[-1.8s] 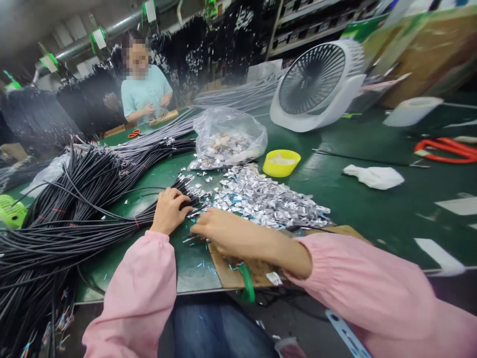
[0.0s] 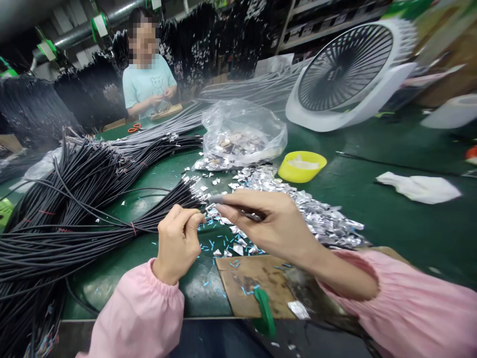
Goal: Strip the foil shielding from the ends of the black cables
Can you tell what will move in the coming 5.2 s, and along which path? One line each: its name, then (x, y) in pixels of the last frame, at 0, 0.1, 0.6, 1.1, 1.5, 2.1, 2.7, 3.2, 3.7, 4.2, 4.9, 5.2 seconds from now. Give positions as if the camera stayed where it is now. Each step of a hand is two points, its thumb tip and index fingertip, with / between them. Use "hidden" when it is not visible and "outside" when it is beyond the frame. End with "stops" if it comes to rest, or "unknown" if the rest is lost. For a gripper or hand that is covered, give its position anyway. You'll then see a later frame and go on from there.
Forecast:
small dark thread snips: (246, 212) (247, 214) (238, 212) (240, 213) (251, 211) (242, 254) (239, 220) (250, 199) (237, 208) (239, 195) (242, 216) (245, 218)
black cable with foil-wrapped end: (201, 213) (201, 213) (195, 209) (199, 211) (203, 214) (218, 248) (215, 240) (198, 206) (202, 216) (206, 223) (196, 215) (197, 216)
left hand: (195, 213)/(204, 221) (194, 212)/(202, 225) (193, 210)/(199, 215) (198, 213)/(200, 215) (199, 211)/(201, 233) (217, 238)/(213, 251) (219, 239)/(212, 246) (203, 212)/(204, 204) (209, 219)/(205, 226) (207, 220)/(205, 227) (190, 218)/(196, 220) (192, 219)/(197, 221)
right hand: (219, 205)/(211, 208) (219, 209)/(210, 214) (213, 206)/(203, 206) (214, 209)/(203, 213) (217, 214)/(215, 208) (241, 248)/(245, 260) (230, 239)/(233, 245) (223, 201)/(225, 206) (214, 208)/(226, 222) (208, 216)/(223, 219) (214, 211)/(203, 213) (215, 212)/(204, 219)

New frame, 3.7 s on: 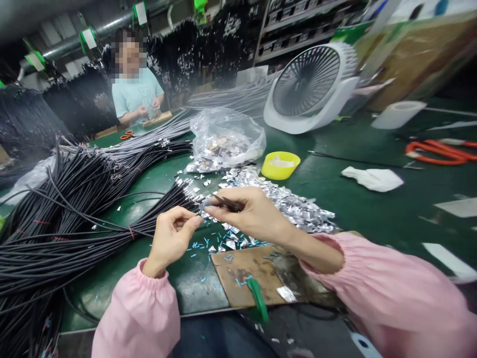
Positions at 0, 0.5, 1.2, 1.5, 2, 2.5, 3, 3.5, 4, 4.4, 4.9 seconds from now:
small dark thread snips: (227, 204) (226, 193) (231, 211) (233, 212) (233, 212) (233, 213) (233, 213) (234, 213) (237, 206) (231, 200) (223, 196)
left hand: (203, 217)/(199, 225) (201, 218)/(200, 225) (186, 217)/(191, 218) (188, 218)/(192, 219) (188, 217)/(193, 219) (188, 217)/(194, 218) (189, 216)/(193, 217) (191, 216)/(191, 217) (195, 215)/(199, 224) (202, 217)/(201, 222) (202, 217)/(204, 220)
right hand: (207, 206)/(218, 219) (202, 213)/(215, 216) (207, 208)/(197, 211) (208, 209)/(198, 216) (205, 209)/(197, 216) (205, 211)/(199, 217) (207, 211)/(200, 216) (207, 209)/(202, 214) (207, 205)/(208, 208) (202, 206)/(212, 211) (204, 212)/(211, 214)

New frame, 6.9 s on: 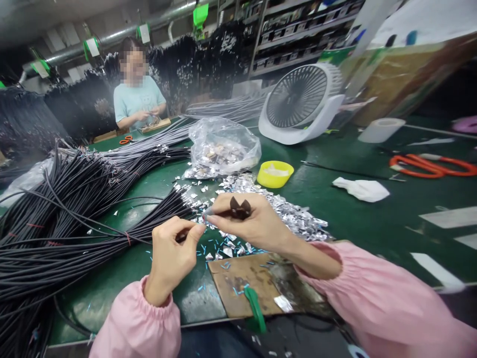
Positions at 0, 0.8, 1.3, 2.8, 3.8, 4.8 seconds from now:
small dark thread snips: (239, 210) (236, 206) (231, 206) (235, 223) (238, 219) (199, 203)
black cable with foil-wrapped end: (199, 222) (198, 223) (186, 220) (192, 225) (192, 221) (187, 219)
left hand: (200, 225)/(204, 233) (198, 227)/(200, 227) (183, 221)/(188, 223) (183, 223)/(190, 240) (187, 221)/(195, 229) (189, 215)/(189, 219)
right hand: (209, 214)/(211, 224) (207, 216)/(210, 218) (209, 202)/(200, 201) (203, 220)/(194, 227) (209, 214)/(203, 219) (193, 208)/(194, 208)

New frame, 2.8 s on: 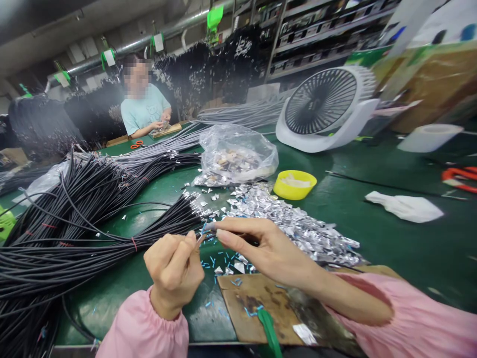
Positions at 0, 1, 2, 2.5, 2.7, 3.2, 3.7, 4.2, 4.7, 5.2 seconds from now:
small dark thread snips: (247, 238) (251, 234) (209, 213) (216, 212) (228, 212) (227, 207) (238, 208) (238, 223) (242, 220) (243, 226)
black cable with foil-wrapped end: (200, 237) (201, 231) (195, 229) (196, 225) (198, 226) (202, 227) stops
left hand: (191, 233)/(198, 251) (195, 231)/(204, 240) (197, 225)/(197, 229) (193, 222)/(198, 243) (194, 224)/(200, 237) (200, 226)/(201, 232) (196, 227)/(202, 244) (196, 224)/(200, 244) (199, 228)/(201, 236) (201, 230)/(201, 236)
right hand: (212, 232)/(203, 238) (219, 226)/(213, 231) (202, 217)/(203, 218) (222, 207)/(213, 207) (204, 211)/(216, 217) (205, 220)/(213, 221) (220, 203)/(219, 207) (216, 220)/(212, 225) (214, 220)/(220, 234) (213, 223)/(211, 230)

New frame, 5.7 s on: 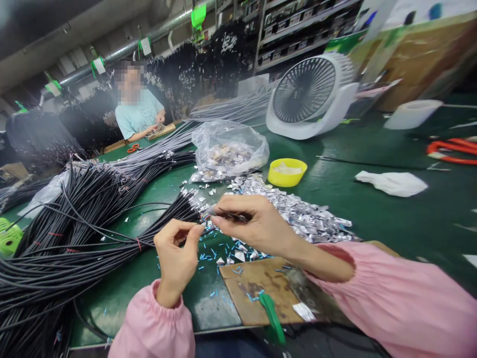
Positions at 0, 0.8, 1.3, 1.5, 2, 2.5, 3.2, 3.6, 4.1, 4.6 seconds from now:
small dark thread snips: (235, 216) (233, 217) (232, 214) (235, 217) (234, 217) (229, 215) (232, 209) (229, 215) (251, 180) (234, 192)
left hand: (200, 225)/(201, 232) (202, 224)/(201, 233) (201, 225)/(201, 234) (202, 224)/(202, 234) (199, 222)/(201, 235) (198, 220)/(203, 234) (199, 220)/(202, 238) (200, 221)/(203, 239) (191, 227)/(193, 228) (192, 218)/(189, 212)
right hand: (213, 216)/(213, 225) (215, 215)/(212, 225) (211, 217)/(215, 225) (212, 217)/(208, 222) (209, 217)/(206, 223) (210, 218)/(211, 225) (209, 214)/(202, 210) (210, 222)/(199, 211) (227, 180)/(213, 176) (221, 191)/(211, 199)

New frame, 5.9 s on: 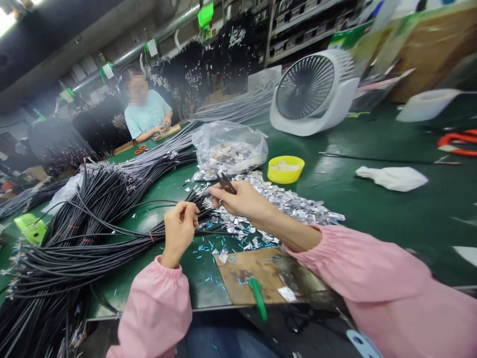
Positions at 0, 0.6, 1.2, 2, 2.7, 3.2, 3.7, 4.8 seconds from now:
small dark thread snips: (227, 184) (236, 180) (230, 195) (257, 183) (228, 196) (230, 206) (231, 208) (239, 204)
black cable with foil-wrapped end: (198, 202) (205, 210) (186, 213) (198, 202) (199, 205) (196, 205) (196, 206) (208, 214)
left hand: (194, 200)/(197, 212) (200, 213)/(203, 214) (185, 217)/(182, 209) (197, 207)/(198, 200) (198, 207)/(198, 206) (194, 210)/(194, 210) (192, 212)/(193, 212) (217, 215)/(210, 224)
right hand: (207, 186)/(214, 202) (217, 182)/(214, 184) (209, 196)/(222, 206) (223, 181)/(224, 184) (209, 195)/(203, 186) (208, 203)/(197, 207) (206, 204)/(197, 205) (215, 206)/(206, 199)

